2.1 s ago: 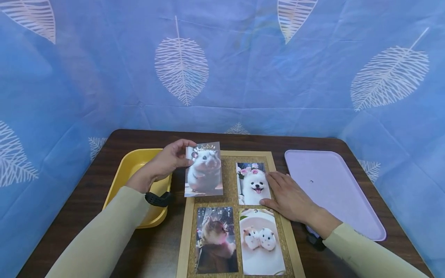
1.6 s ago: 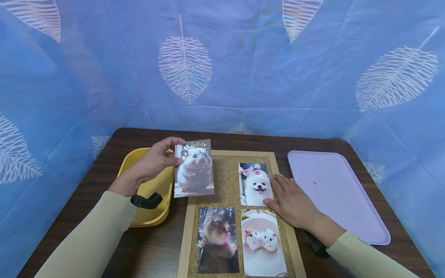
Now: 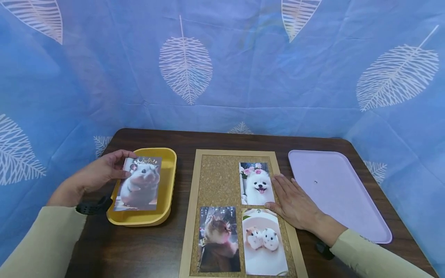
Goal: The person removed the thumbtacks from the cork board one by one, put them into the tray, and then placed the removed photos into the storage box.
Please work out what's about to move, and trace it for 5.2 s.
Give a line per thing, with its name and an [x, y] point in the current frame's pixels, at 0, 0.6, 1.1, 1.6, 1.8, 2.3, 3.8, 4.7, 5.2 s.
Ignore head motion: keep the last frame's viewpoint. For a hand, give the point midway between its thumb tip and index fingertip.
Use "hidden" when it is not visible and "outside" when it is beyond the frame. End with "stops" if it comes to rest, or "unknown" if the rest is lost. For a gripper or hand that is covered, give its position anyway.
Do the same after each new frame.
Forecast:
crowned white hamster photo: [139, 184] [150, 187] [154, 189] stops
left hand: [140, 166] [150, 169] [154, 173] [154, 178] [154, 178] [154, 176] [231, 151] [256, 175] [255, 179]
right hand: [275, 191] [275, 191] [275, 191] [275, 191] [276, 191] [275, 191] [276, 187] [274, 174] [265, 164]

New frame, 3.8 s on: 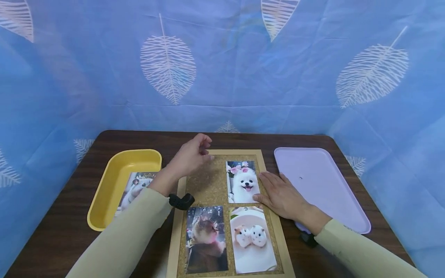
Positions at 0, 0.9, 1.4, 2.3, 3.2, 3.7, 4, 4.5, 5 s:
left hand: [218, 150] [243, 173] [242, 177] [241, 180] [240, 181] unknown
right hand: [262, 185] [261, 171] [252, 163] [245, 163] stops

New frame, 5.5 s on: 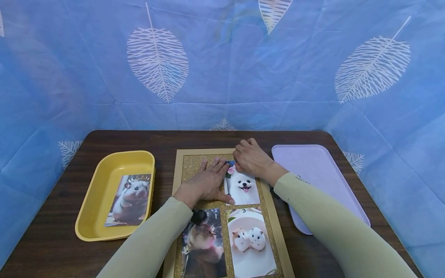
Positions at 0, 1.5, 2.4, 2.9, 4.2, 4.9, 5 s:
small metal thumbtack: hidden [241, 160] [290, 164] [294, 172] hidden [296, 173] [296, 173]
right hand: [242, 161] [249, 158] [298, 163] [302, 170] [302, 166] [262, 178] [259, 181]

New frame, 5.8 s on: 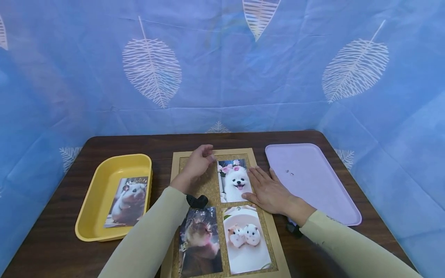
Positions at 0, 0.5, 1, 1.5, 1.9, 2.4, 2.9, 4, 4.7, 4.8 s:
white puppy photo: [235, 181] [235, 181] [236, 179] [236, 179] [236, 179] [236, 179] [232, 172] [201, 168] [146, 170] [139, 173]
left hand: [219, 151] [221, 150] [221, 146] [223, 149] [228, 156] [231, 166] [226, 161] [195, 154] [140, 155] [134, 158]

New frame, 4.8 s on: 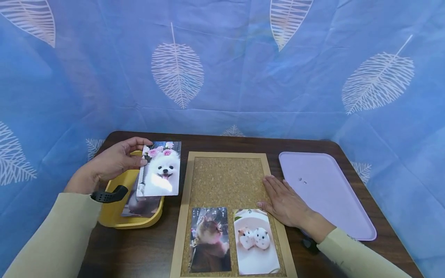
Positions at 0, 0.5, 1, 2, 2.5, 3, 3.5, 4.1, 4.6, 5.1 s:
white puppy photo: [160, 168] [143, 178] [140, 186] [143, 192] stops
left hand: [155, 154] [140, 165] [140, 172] [143, 179] [145, 178] [141, 176] [154, 172] [200, 210] [210, 225] [208, 233]

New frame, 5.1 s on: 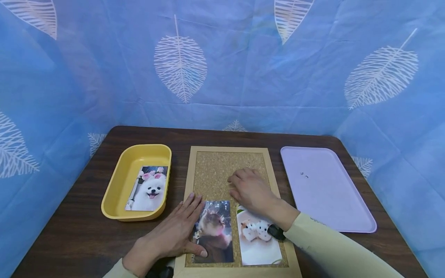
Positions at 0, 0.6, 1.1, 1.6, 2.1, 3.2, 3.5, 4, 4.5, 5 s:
right hand: [234, 186] [219, 198] [217, 201] [217, 203] [217, 199] stops

